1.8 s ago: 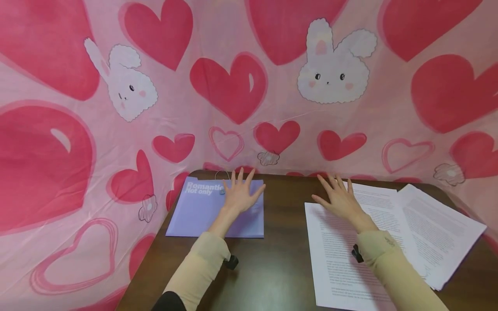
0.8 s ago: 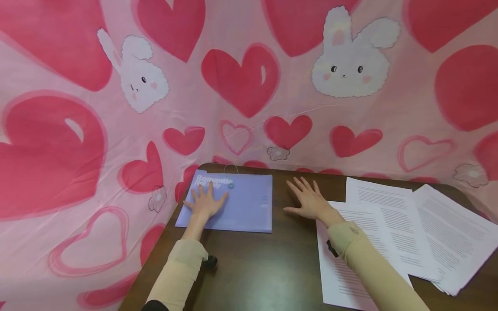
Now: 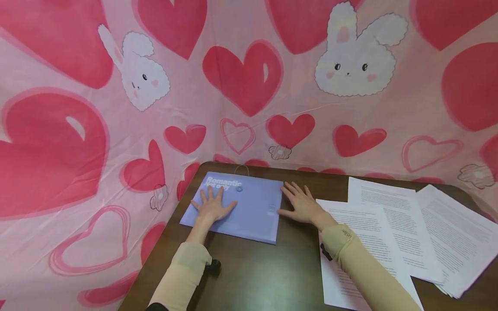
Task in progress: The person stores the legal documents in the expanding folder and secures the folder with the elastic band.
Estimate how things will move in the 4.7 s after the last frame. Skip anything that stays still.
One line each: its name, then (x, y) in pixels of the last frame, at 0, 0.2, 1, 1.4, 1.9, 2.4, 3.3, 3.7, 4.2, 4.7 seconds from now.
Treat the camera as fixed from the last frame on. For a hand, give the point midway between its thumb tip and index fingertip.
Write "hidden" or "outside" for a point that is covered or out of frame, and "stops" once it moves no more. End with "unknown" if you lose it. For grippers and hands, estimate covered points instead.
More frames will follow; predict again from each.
purple expanding folder: (235, 206) (235, 208) (244, 213) (249, 215) (254, 218) (261, 226) (268, 229) (273, 229) (279, 230) (281, 229)
left hand: (227, 195) (228, 196) (238, 197) (241, 197) (248, 200) (261, 208) (271, 211) unknown
right hand: (280, 200) (279, 201) (283, 219) (285, 232) (284, 259) (289, 287) (289, 304) (291, 307) (296, 310) (299, 310)

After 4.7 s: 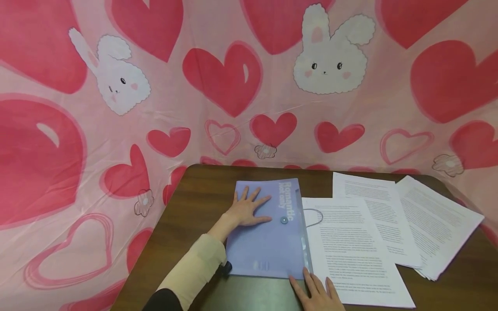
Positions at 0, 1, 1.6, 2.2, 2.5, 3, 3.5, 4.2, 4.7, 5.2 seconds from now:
left hand: (272, 208) (281, 196) (292, 199) (289, 197) (289, 196) (287, 196) (281, 186) (271, 180) (260, 176) (258, 177)
right hand: (287, 304) (289, 302) (289, 301) (293, 300) (306, 291) (307, 292) (306, 295) (306, 295) (306, 295) (310, 283)

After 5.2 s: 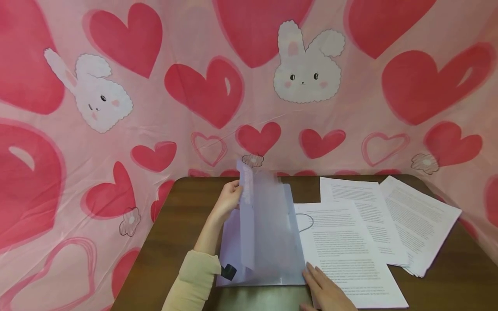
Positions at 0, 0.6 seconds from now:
right hand: (302, 290) (367, 231)

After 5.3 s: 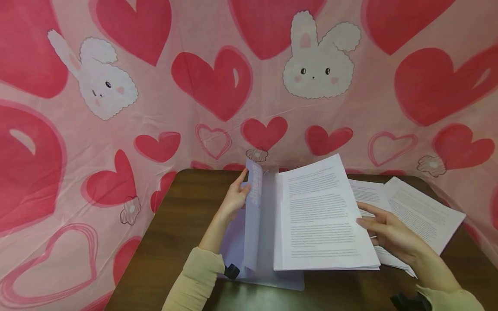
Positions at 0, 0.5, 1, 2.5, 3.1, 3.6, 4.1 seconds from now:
stack of printed documents: hidden (311, 218) (311, 217) (297, 219) (285, 221) (281, 222) (276, 224)

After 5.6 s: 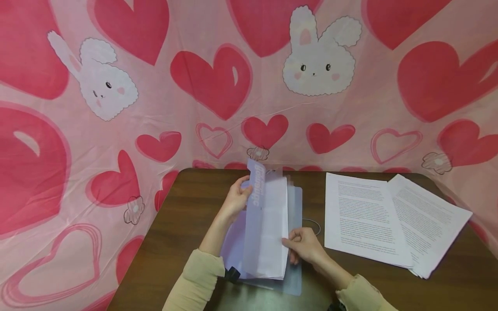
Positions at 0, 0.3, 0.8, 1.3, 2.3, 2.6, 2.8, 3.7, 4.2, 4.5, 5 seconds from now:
stack of printed documents: (364, 218) (364, 218) (364, 218) (366, 217) (365, 216) (365, 218) (360, 216) (358, 217) (357, 214) (352, 223) (343, 237)
stack of printed documents: (425, 221) (425, 221) (425, 221) (425, 221) (425, 221) (425, 221) (425, 221) (425, 221) (425, 221) (425, 221) (410, 218)
right hand: (284, 247) (295, 237) (355, 218) (385, 220) (399, 222) (395, 219) (389, 222) (380, 227) (391, 216) unknown

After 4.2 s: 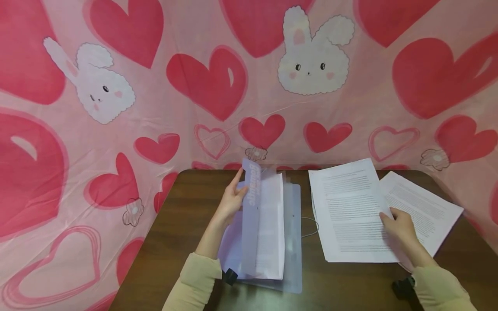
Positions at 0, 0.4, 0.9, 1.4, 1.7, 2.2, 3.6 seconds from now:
stack of printed documents: (352, 213) (346, 222) (337, 237) (330, 244) (330, 242) (330, 241) hidden
stack of printed documents: (419, 215) (419, 215) (406, 216) (402, 221) stops

